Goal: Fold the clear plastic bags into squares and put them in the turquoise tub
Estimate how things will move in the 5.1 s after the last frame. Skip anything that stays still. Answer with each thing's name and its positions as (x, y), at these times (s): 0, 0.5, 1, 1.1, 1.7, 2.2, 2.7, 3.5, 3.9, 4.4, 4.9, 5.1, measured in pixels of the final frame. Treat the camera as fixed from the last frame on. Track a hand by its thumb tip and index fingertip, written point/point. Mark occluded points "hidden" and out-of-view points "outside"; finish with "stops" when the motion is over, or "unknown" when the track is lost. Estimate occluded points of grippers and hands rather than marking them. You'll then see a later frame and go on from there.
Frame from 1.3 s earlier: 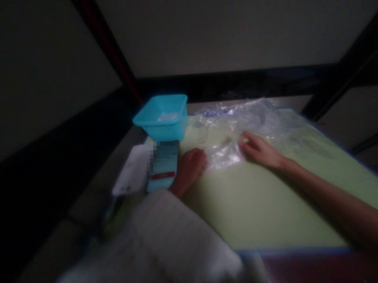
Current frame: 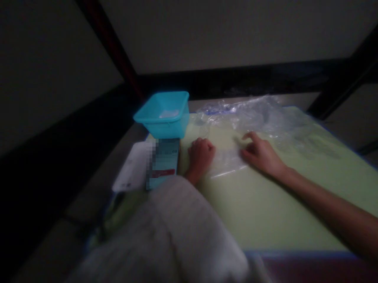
left hand: (209, 148)/(210, 150) (205, 148)/(208, 152) (222, 153)/(224, 147) (232, 159)/(234, 147) (230, 166)/(221, 150) (226, 169)/(214, 151) (223, 174)/(214, 149) (200, 157)/(200, 139) (230, 174)/(238, 165) (241, 193)/(244, 172) stops
right hand: (242, 151)/(241, 142) (242, 151)/(240, 143) (239, 157)/(231, 146) (236, 162)/(229, 147) (234, 162)/(231, 146) (235, 162)/(232, 146) (245, 144)/(237, 139) (252, 150)/(249, 156) (250, 154)/(253, 151) (246, 154)/(249, 148) (248, 144)/(251, 142) (247, 143)/(251, 142)

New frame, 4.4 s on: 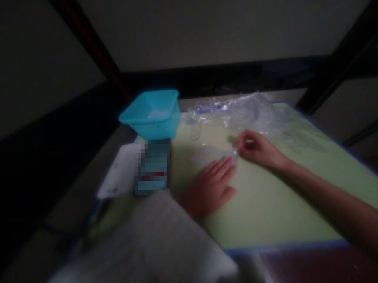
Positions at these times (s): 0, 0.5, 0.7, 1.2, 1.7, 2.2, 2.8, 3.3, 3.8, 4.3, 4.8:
right hand: (238, 152)/(241, 146) (239, 142)/(243, 140) (239, 141)/(243, 140) (240, 145)/(243, 143) (237, 152)/(240, 148) (238, 151)/(240, 149) (237, 151)/(240, 149) (239, 151)/(242, 145) (242, 164)/(244, 157) (242, 168)/(244, 175) (242, 169)/(247, 173)

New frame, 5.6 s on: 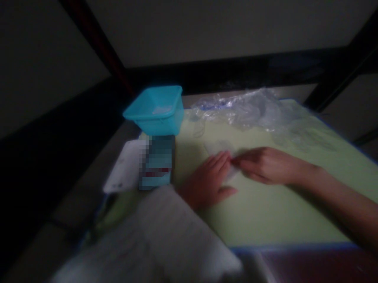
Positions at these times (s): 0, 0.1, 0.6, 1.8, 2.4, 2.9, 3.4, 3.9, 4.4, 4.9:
clear plastic bag: (222, 150) (222, 150) (224, 152) (225, 152) (218, 156) (224, 160) (224, 157) (223, 156) (222, 154) (224, 157)
left hand: (236, 191)/(233, 162) (235, 188)/(233, 160) (223, 170)/(229, 171) (215, 159)/(215, 162) (213, 158)/(208, 149) (222, 164)/(223, 153) (233, 175)/(220, 153) (233, 175)/(220, 153) (230, 174)/(218, 151) (231, 174)/(222, 153)
right hand: (243, 172)/(238, 171) (244, 169)/(239, 169) (242, 167)/(234, 164) (236, 147)/(236, 141) (224, 174)/(215, 153) (223, 174)/(217, 147) (223, 176)/(220, 147) stops

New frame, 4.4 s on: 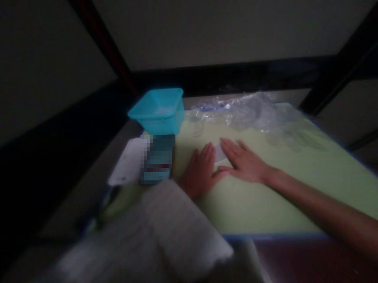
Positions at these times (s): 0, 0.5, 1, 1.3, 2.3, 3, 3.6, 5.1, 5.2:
clear plastic bag: (219, 153) (221, 156) (220, 153) (222, 153) (229, 155) (230, 154) (229, 158) (226, 154) (225, 155)
left hand: (227, 172)/(216, 151) (227, 172)/(220, 152) (225, 172)/(217, 148) (220, 168)/(217, 151) (219, 156)/(218, 164) (218, 148)/(216, 151) (216, 152)/(216, 155) (222, 157)/(223, 151) (222, 157)/(222, 150)
right hand: (220, 171)/(220, 145) (221, 172)/(219, 147) (229, 168)/(222, 143) (236, 157)/(230, 157) (232, 150)/(228, 138) (231, 154)/(227, 144) (230, 156)/(225, 149) (227, 157)/(222, 146) (227, 158)/(221, 146)

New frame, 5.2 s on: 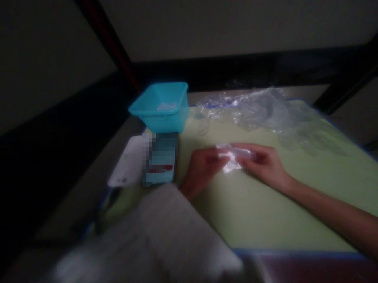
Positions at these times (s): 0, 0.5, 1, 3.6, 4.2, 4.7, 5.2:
clear plastic bag: (234, 157) (235, 157) (235, 154) (234, 152) (309, 104) (318, 112) (307, 119)
turquoise plastic tub: (162, 107) (162, 107) (162, 107) (163, 103) (219, 105) (277, 137) (282, 140)
left hand: (231, 159)/(230, 151) (227, 163)/(231, 150) (227, 162)/(230, 147) (159, 107)/(162, 108) (187, 134)/(183, 132) (221, 152)/(221, 149) (225, 155)/(223, 157)
right hand: (237, 160)/(231, 147) (239, 159)/(232, 148) (240, 159)/(233, 145) (240, 166)/(230, 145) (316, 130)/(315, 88) (330, 112)/(330, 92) (312, 117)/(301, 107)

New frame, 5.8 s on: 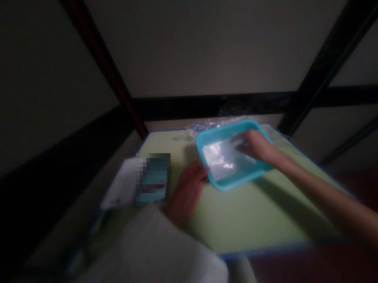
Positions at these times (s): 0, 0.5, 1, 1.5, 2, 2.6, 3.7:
clear plastic bag: (241, 145) (240, 147) (237, 145) (235, 148) (236, 148) (232, 152) (233, 151)
right hand: (239, 146)/(230, 144) (241, 146)/(236, 144) (239, 145)/(239, 146) (235, 144)/(233, 147) (239, 143)/(234, 148) (231, 159)/(227, 155) (242, 158)/(227, 155)

